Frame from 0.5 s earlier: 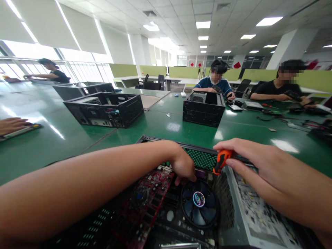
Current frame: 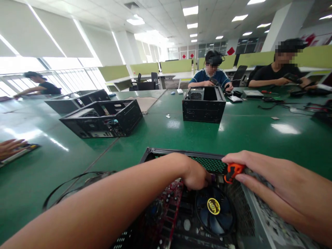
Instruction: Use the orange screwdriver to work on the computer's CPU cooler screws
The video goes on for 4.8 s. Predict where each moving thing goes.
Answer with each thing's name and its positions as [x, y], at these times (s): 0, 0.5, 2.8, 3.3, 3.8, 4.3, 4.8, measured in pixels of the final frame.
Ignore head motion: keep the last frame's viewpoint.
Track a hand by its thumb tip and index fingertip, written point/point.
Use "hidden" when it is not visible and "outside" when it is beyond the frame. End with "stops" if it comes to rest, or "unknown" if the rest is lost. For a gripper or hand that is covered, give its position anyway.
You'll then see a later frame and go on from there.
orange and black screwdriver: [233, 172] [243, 187] [255, 218] [254, 215] [256, 223] [277, 245] outside
right hand: [230, 174]/[215, 165] [242, 186]/[217, 178] [254, 208]/[234, 210] [252, 235]/[240, 213] [261, 217]/[237, 224] outside outside

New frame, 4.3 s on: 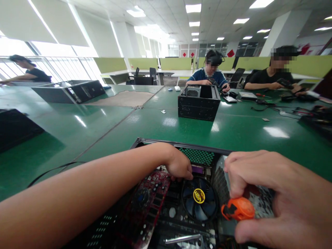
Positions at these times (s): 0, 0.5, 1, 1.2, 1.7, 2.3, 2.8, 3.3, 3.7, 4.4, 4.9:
orange and black screwdriver: [236, 210] [235, 211] [206, 212] [204, 212] [209, 210] [203, 219] [205, 217] [229, 157] [227, 159] stops
left hand: [192, 182]/[182, 183] [194, 179]/[184, 182] [190, 182]/[180, 185] [190, 182]/[180, 185] [191, 181]/[181, 185] [188, 183]/[178, 186] [189, 182]/[180, 185] [193, 181]/[186, 183] [191, 182]/[187, 183] [191, 180]/[189, 180] [191, 180]/[187, 186]
right hand: [228, 221]/[248, 211] [237, 221]/[225, 225] [215, 224]/[205, 227] [211, 229]/[201, 231] [210, 247]/[194, 214] [196, 241]/[186, 206] [210, 229]/[206, 231] [235, 152]/[218, 155] [233, 155]/[216, 161] stops

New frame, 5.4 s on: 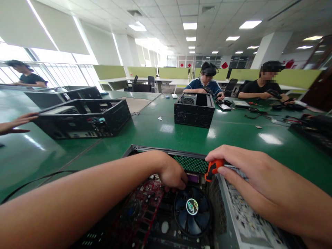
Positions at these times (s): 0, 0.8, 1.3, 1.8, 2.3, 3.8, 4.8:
orange and black screwdriver: [213, 169] [213, 170] [214, 167] [213, 169] [224, 197] [194, 233] hidden
left hand: [182, 192]/[179, 200] [182, 193]/[181, 201] [183, 191]/[180, 201] [183, 192]/[179, 199] [181, 196]/[182, 201] [177, 200]/[168, 204] [179, 198]/[171, 201]
right hand: [218, 163]/[203, 168] [219, 165]/[203, 170] [216, 163]/[207, 168] [216, 166]/[202, 167] [217, 186]/[204, 169] outside/[177, 239] unknown

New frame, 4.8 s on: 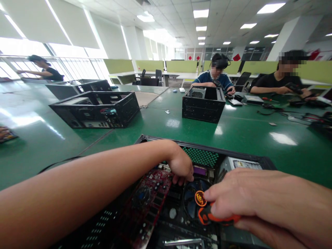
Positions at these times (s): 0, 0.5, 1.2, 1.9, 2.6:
orange and black screwdriver: hidden hidden [219, 218] [235, 170] [232, 159]

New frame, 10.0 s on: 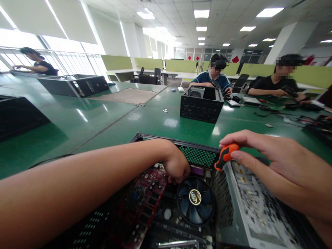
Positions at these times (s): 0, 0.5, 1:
orange and black screwdriver: [225, 156] [219, 156] [218, 158]
right hand: [228, 150]/[218, 151] [222, 151]/[213, 152] [218, 164]/[206, 148]

